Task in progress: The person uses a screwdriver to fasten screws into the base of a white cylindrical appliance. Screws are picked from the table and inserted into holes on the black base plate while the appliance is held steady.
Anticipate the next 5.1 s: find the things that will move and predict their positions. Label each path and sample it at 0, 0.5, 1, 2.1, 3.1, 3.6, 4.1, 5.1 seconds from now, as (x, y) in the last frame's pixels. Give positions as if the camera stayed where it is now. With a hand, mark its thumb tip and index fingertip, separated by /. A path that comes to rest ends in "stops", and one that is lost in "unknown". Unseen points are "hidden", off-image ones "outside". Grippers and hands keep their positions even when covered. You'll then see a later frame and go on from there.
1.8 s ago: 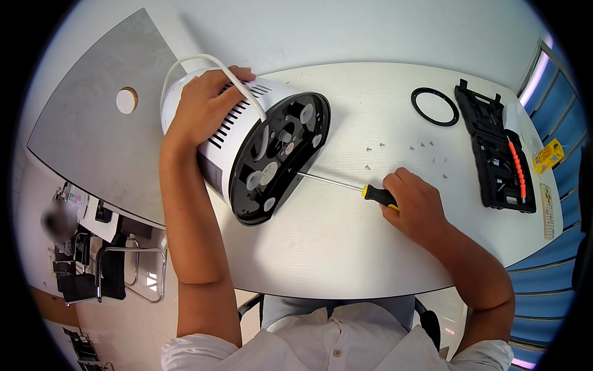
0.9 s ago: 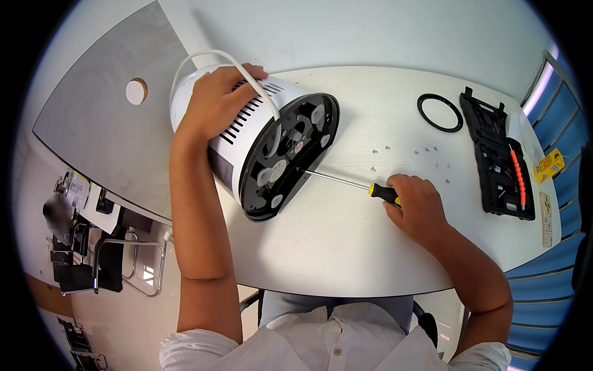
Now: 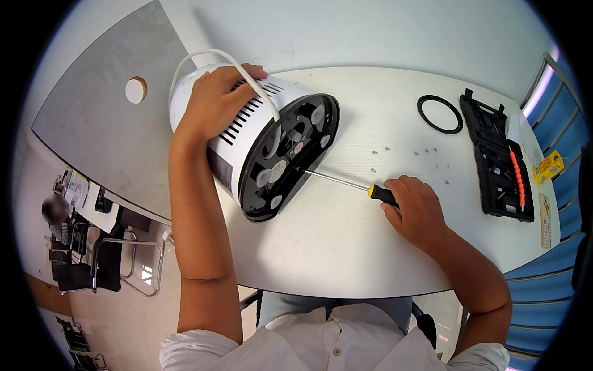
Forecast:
black and yellow screwdriver: (369, 190) (372, 189) (379, 185) (429, 151) (347, 190) (354, 186) (355, 184) (357, 197)
small silver screw: hidden hidden (307, 166) (372, 168) hidden hidden hidden (381, 169)
left hand: (250, 89)/(257, 79) (252, 89)/(259, 79) (239, 81)/(237, 79) (359, 166)/(356, 163) (233, 93)/(240, 85) (247, 82)/(260, 74) (251, 80)/(263, 71) (255, 81)/(265, 73)
right hand: (384, 205)/(390, 191) (390, 205)/(395, 193) (398, 199)/(403, 190) (446, 165)/(448, 165) (365, 218)/(368, 196) (374, 210)/(378, 198) (374, 206)/(379, 197) (389, 230)/(389, 212)

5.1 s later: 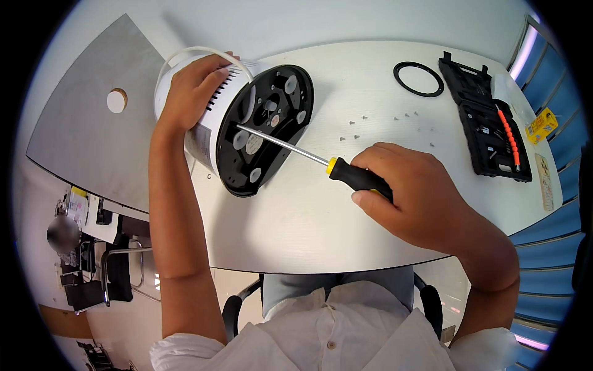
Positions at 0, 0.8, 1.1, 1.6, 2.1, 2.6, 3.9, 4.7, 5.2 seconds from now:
right hand: (366, 196)/(364, 177) (352, 204)/(356, 188) (358, 206)/(348, 190) (355, 206)/(368, 194) (359, 210)/(347, 196) (374, 187)/(363, 196) (385, 226)/(359, 207) (376, 198)/(356, 166) (375, 198)/(380, 180)

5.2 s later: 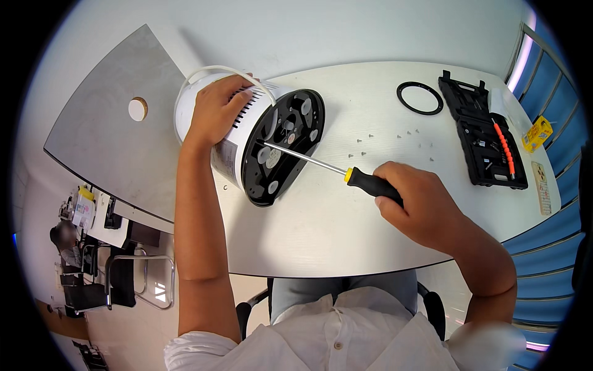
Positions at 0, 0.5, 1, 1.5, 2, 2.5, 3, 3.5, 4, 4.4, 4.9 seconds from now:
black and yellow screwdriver: (346, 173) (345, 178) (345, 174) (344, 171) (347, 171) (348, 169) (346, 172) (346, 171) (358, 178) (394, 193) (432, 163)
small silver screw: hidden hidden hidden hidden hidden hidden hidden hidden (260, 143) (301, 154) hidden
left hand: (242, 94)/(248, 85) (244, 93)/(250, 84) (243, 93)/(251, 84) (244, 93)/(252, 84) (243, 94)/(251, 85) (243, 94)/(251, 85) (244, 94)/(251, 86) (242, 93)/(251, 84) (240, 93)/(247, 86) (296, 157)/(301, 140) (336, 156)/(338, 151)
right hand: (380, 206)/(384, 190) (378, 205)/(385, 195) (375, 207)/(386, 189) (380, 197)/(380, 176) (385, 199)/(385, 175) (383, 196)/(388, 176) (386, 200)/(385, 180) (380, 201)/(384, 176) (391, 206)/(394, 183) (422, 219)/(424, 200) (452, 192)/(456, 176)

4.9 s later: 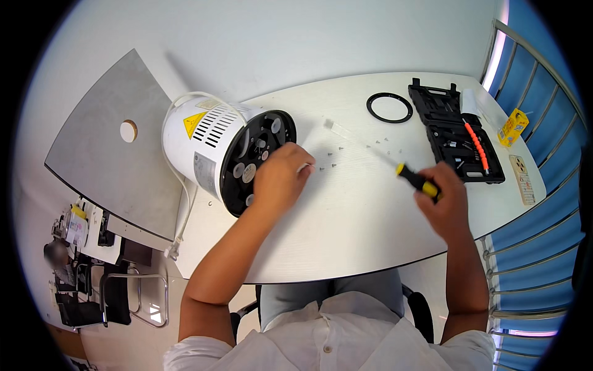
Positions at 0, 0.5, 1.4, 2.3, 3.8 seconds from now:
black and yellow screwdriver: (397, 168) (374, 100) (336, 163) (331, 168) (336, 163)
left hand: (308, 168)/(310, 164) (323, 167)/(325, 159) (208, 119)/(216, 110) (212, 123)/(223, 109) (216, 123)/(224, 111)
right hand: (419, 193)/(422, 177) (387, 127)/(387, 124) (355, 177)/(360, 171) (348, 186)/(354, 178) (357, 185)/(360, 170)

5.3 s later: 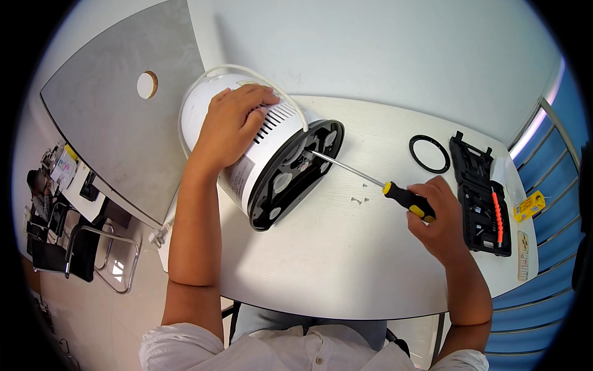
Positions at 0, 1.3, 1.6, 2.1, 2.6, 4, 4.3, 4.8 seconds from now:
black and yellow screwdriver: (384, 186) (369, 194) (371, 193) (373, 193) (369, 192) (377, 194) stops
left hand: (258, 113)/(269, 102) (249, 111)/(265, 100) (252, 110)/(266, 100) (252, 110)/(266, 100) (240, 109)/(253, 100) (255, 109)/(270, 100) stops
right hand: (410, 217)/(410, 193) (392, 220)/(395, 201) (392, 218)/(399, 200) (394, 220)/(393, 201) (394, 214)/(390, 197) (392, 217)/(400, 199) (402, 220)/(404, 202) (400, 219)/(405, 201)

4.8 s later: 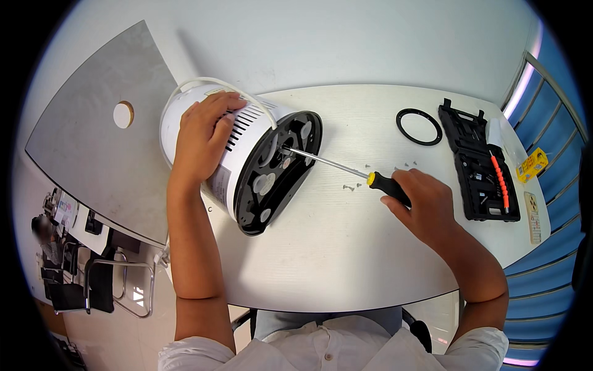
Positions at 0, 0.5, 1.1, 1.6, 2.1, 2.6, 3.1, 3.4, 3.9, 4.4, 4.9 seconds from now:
black and yellow screwdriver: (368, 177) (370, 176) (369, 178) (377, 175) (410, 184) (415, 181) (414, 156) (368, 167) (369, 159) stops
small silver screw: hidden hidden hidden (297, 148) (341, 183) (348, 179) (343, 177) stops
left hand: (226, 117)/(240, 105) (226, 117)/(240, 105) (227, 117)/(241, 104) (228, 117)/(241, 105) (326, 191)/(331, 167) (343, 183)/(342, 181) (346, 192)/(351, 182) (211, 106)/(215, 107) (228, 115)/(236, 104) (226, 122)/(237, 110) (225, 122)/(237, 111)
right hand: (394, 200)/(396, 181) (395, 196)/(396, 178) (396, 196)/(400, 180) (402, 190)/(407, 178) (440, 197)/(437, 182) (448, 195)/(444, 180) (439, 178)/(438, 165) (398, 191)/(394, 179) (395, 185)/(391, 176) stops

